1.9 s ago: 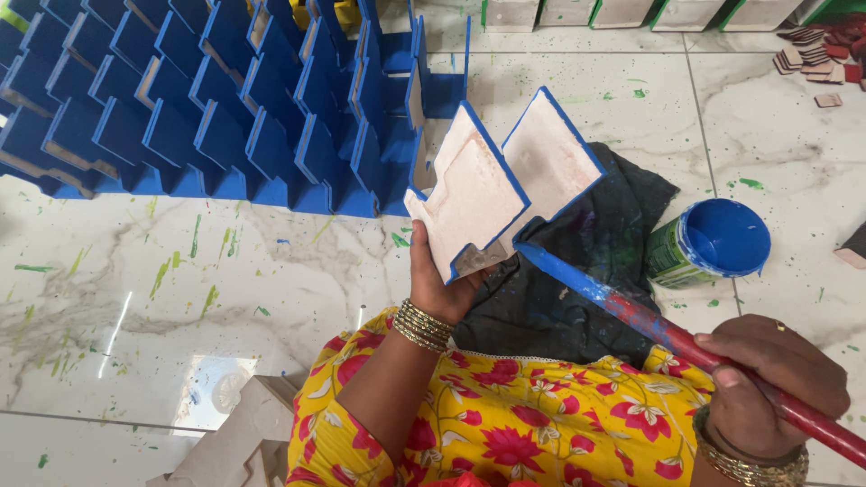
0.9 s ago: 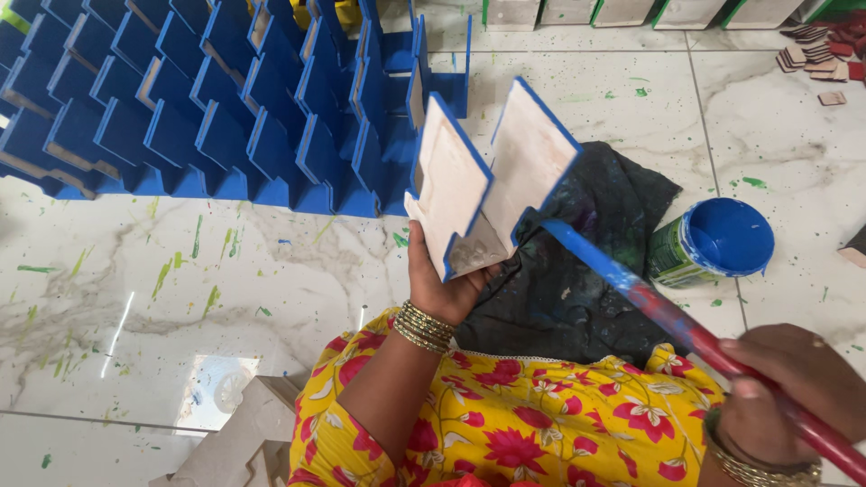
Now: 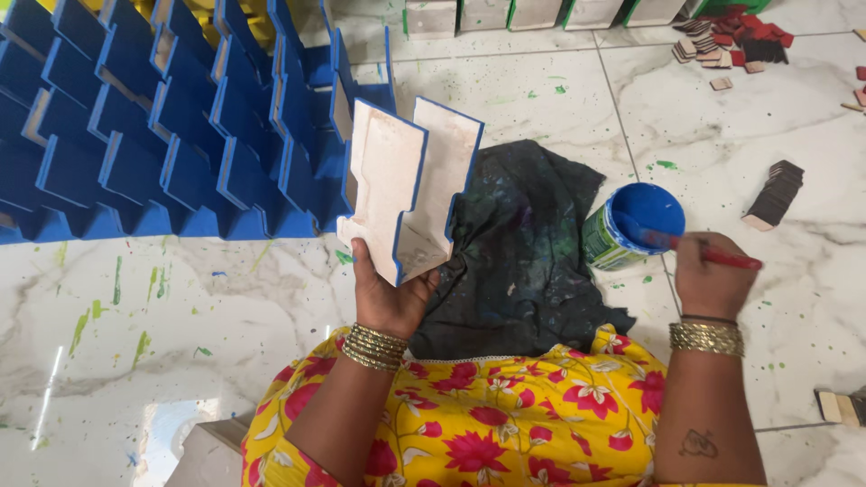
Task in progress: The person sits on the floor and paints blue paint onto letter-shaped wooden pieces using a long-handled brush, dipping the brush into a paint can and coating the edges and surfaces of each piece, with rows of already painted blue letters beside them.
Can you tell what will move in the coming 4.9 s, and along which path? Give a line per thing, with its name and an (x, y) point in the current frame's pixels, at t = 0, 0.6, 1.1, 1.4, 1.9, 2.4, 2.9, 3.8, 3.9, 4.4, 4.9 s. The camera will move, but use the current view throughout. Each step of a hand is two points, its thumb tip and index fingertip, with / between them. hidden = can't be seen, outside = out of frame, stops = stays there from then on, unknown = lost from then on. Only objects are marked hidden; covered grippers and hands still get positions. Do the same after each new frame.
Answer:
white U-shaped wooden piece with blue edges: (409, 192) (396, 189) (393, 187) (392, 185) (390, 178) (388, 171) (384, 173) (386, 173) (385, 171) (387, 171) (393, 173)
long red-handled paintbrush: (690, 248) (736, 251) (737, 247) (749, 255) (665, 267) (593, 292) (596, 316) (589, 325) (592, 318) (591, 317) (580, 328)
left hand: (349, 242)/(399, 220) (351, 243)/(402, 224) (352, 241)/(411, 220) (352, 241)/(413, 218) (357, 239)/(421, 211) (357, 231)/(420, 198) (353, 237)/(415, 203) stops
right hand: (700, 237)/(691, 240) (748, 244)/(730, 246) (771, 248)/(747, 243) (781, 259)/(757, 255) (730, 294)/(696, 283) (664, 326)/(652, 322) (649, 353)/(646, 328) (638, 360)/(637, 332) (644, 357)/(643, 332) (647, 364)/(645, 340) (628, 365)/(628, 339)

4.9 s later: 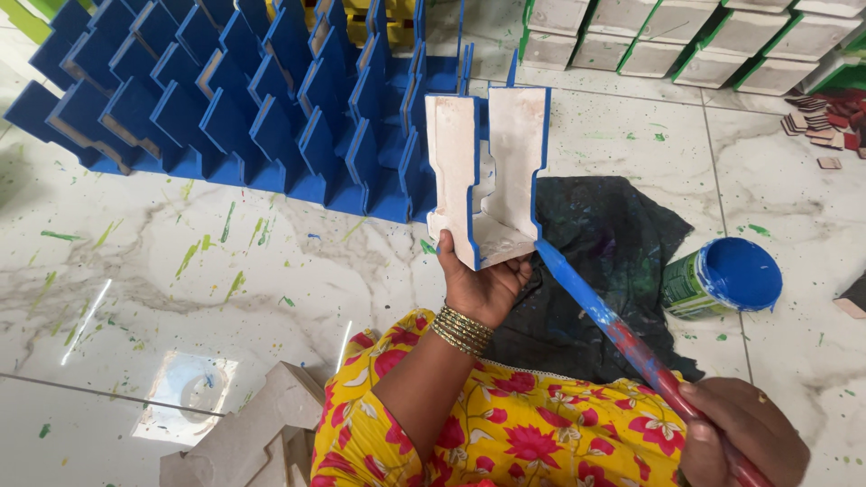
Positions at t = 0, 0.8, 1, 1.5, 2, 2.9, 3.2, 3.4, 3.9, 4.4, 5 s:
white U-shaped wooden piece with blue edges: (487, 181) (478, 177) (478, 175) (483, 177) (484, 176) (460, 199) (456, 200) (460, 202) (467, 204) (464, 202) (469, 193)
long red-handled paintbrush: (649, 365) (646, 368) (655, 364) (628, 377) (633, 370) (752, 308) (783, 333) (795, 340) (811, 361) (806, 372) (767, 338)
left hand: (436, 231)/(499, 217) (433, 231)/(496, 216) (434, 230)/(497, 215) (437, 233)/(488, 211) (439, 235)/(494, 216) (416, 239)/(471, 230) (414, 238)/(467, 232) (417, 239)/(469, 235) (421, 240)/(472, 236) (420, 239)/(471, 234) (423, 235)/(478, 229)
right hand: (695, 412)/(698, 387) (689, 413)/(692, 386) (703, 421)/(703, 392) (682, 435)/(682, 405) (675, 416)/(676, 392) (744, 291)/(743, 296) (792, 324)/(788, 324) (809, 332)/(796, 334) (822, 349)/(811, 352) (809, 363)/(805, 359) (761, 345)/(765, 339)

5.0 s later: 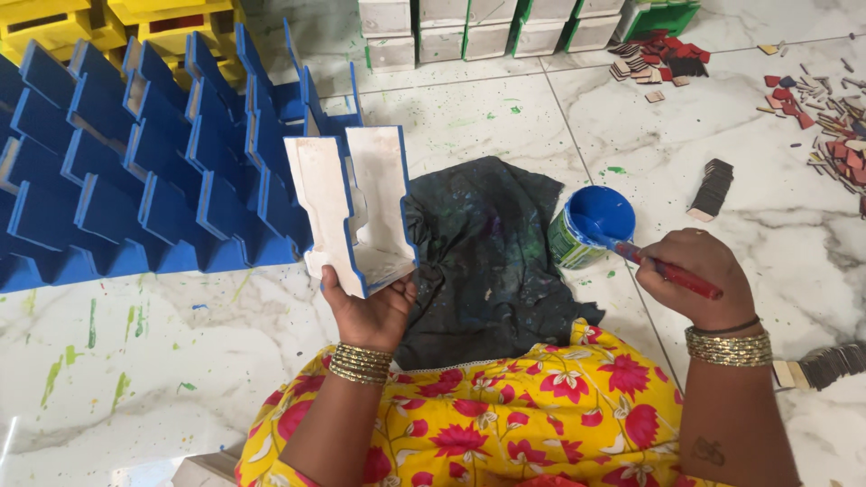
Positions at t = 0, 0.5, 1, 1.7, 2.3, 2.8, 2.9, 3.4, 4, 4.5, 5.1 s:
white U-shaped wooden piece with blue edges: (355, 211) (357, 205) (356, 203) (362, 193) (341, 193) (327, 193) (325, 193) (324, 193) (316, 196) stops
long red-handled paintbrush: (647, 260) (663, 254) (737, 261) (589, 264) (513, 325) (511, 325) (499, 329) (491, 334) (508, 320) (497, 328) (509, 314)
left hand: (320, 267)/(377, 243) (323, 263)/(378, 235) (325, 261)/(378, 234) (338, 255)/(392, 222) (321, 259)/(366, 219) (310, 261)/(362, 219) (312, 264)/(365, 223) (317, 268)/(361, 227) (301, 263)/(359, 222) (308, 267)/(361, 226) (305, 268)/(361, 227)
right hand: (644, 267)/(645, 261) (662, 253)/(661, 249) (752, 247)/(741, 251) (635, 291)/(626, 278) (553, 372)/(565, 342) (543, 371)/(548, 342) (539, 378)/(544, 351) (527, 376)/(531, 348) (528, 361)/(533, 337) (526, 366)/(532, 337) (531, 351)/(536, 324)

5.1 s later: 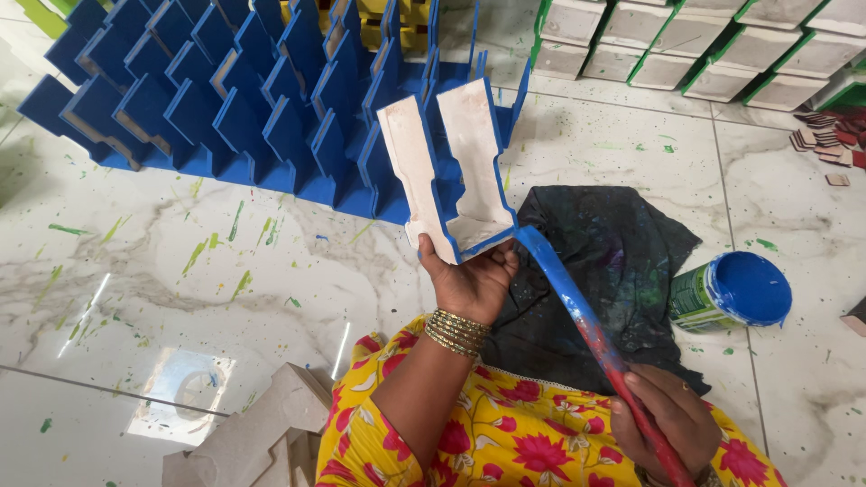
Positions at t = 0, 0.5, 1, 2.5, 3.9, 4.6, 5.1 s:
white U-shaped wooden piece with blue edges: (449, 174) (449, 175) (451, 174) (461, 176) (468, 180) (472, 179) (477, 180)
long red-handled paintbrush: (604, 352) (599, 361) (604, 358) (584, 372) (628, 381) (661, 361) (672, 364)
left hand: (417, 236)/(477, 216) (416, 235)/(476, 213) (419, 233)/(477, 211) (425, 236)/(489, 218) (431, 239)/(487, 218) (432, 237)/(493, 217) (434, 239)/(498, 219)
right hand: (615, 397)/(632, 373) (617, 412)/(636, 389) (619, 411)/(637, 386) (613, 424)/(630, 397) (667, 417)/(666, 393) (694, 391)/(687, 375) (702, 390)/(697, 377)

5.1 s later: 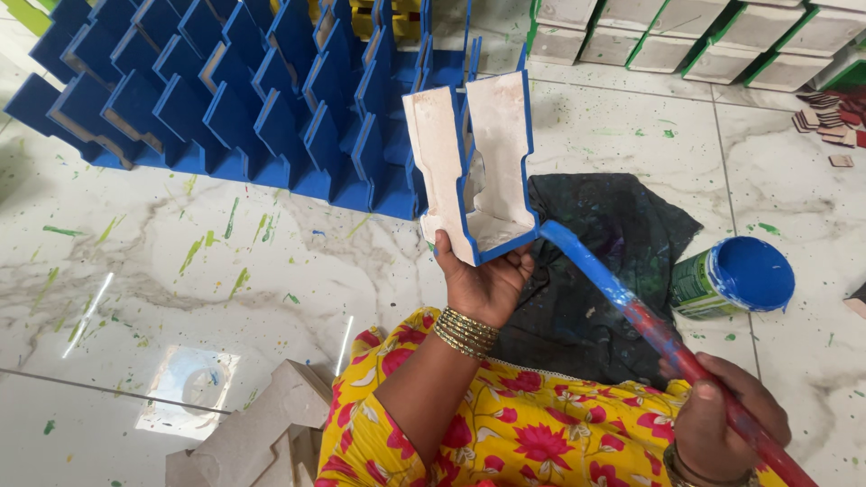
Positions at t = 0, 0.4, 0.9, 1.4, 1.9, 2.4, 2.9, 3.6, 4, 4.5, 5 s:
white U-shaped wooden piece with blue edges: (474, 170) (468, 171) (471, 170) (468, 170) (467, 170) (469, 170) (472, 171) (531, 186) (543, 216) (541, 223) (526, 222)
long red-handled paintbrush: (674, 352) (626, 370) (657, 362) (652, 365) (614, 377) (660, 358) (602, 376) (647, 361) (588, 360) (574, 366) (598, 389)
left hand: (432, 231)/(496, 210) (430, 232)/(490, 209) (432, 231)/(494, 210) (430, 231)/(494, 210) (430, 231)/(495, 212) (431, 230)/(496, 208) (432, 233)/(502, 214) (448, 229)/(514, 214) (459, 242)/(513, 222) (453, 250)/(507, 229) (446, 245)/(496, 226)
right hand: (704, 377)/(698, 364) (659, 417)/(669, 396) (681, 394)/(693, 378) (680, 403)/(692, 388) (652, 425)/(660, 400) (687, 388)/(689, 371) (642, 430)/(652, 405) (694, 427)/(713, 409) (577, 387)/(599, 358) (556, 368)/(572, 338) (593, 410)/(611, 382)

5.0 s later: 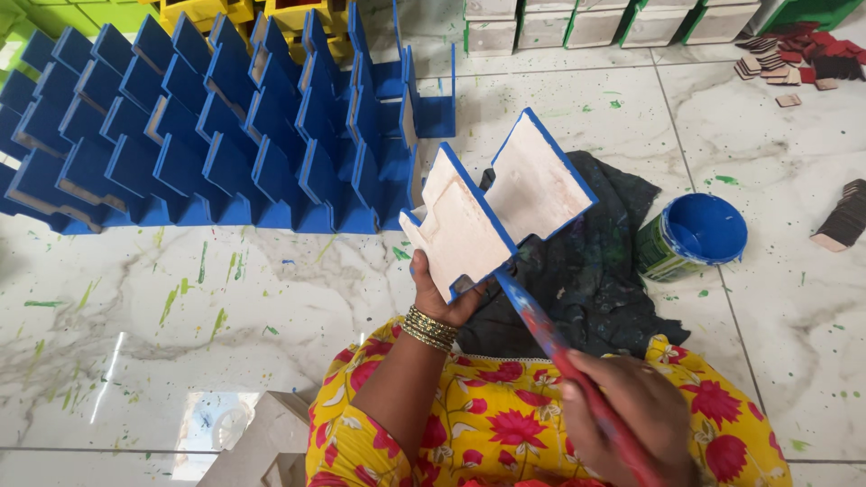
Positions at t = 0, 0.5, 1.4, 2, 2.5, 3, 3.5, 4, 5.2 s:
white U-shaped wooden piece with blue edges: (490, 214) (508, 227) (499, 228) (497, 219) (504, 216) (454, 190) (443, 187) (457, 201) (460, 219)
long red-handled paintbrush: (568, 365) (573, 364) (547, 373) (581, 380) (580, 382) (666, 387) (719, 401) (746, 297) (773, 278)
left hand: (415, 251)/(463, 223) (424, 259)/(471, 230) (415, 260)/(464, 235) (415, 252)/(465, 230) (423, 244)/(470, 228) (395, 230)/(435, 205) (396, 230)/(429, 203) (407, 242)/(440, 219) (410, 251)/(437, 232)
right hand: (568, 387)/(579, 356) (552, 356)/(564, 328) (515, 356)/(539, 321) (566, 383)/(574, 371) (560, 376)/(568, 349) (662, 404)/(678, 380) (738, 415)/(728, 387) (741, 294)/(758, 288) (777, 268)/(769, 271)

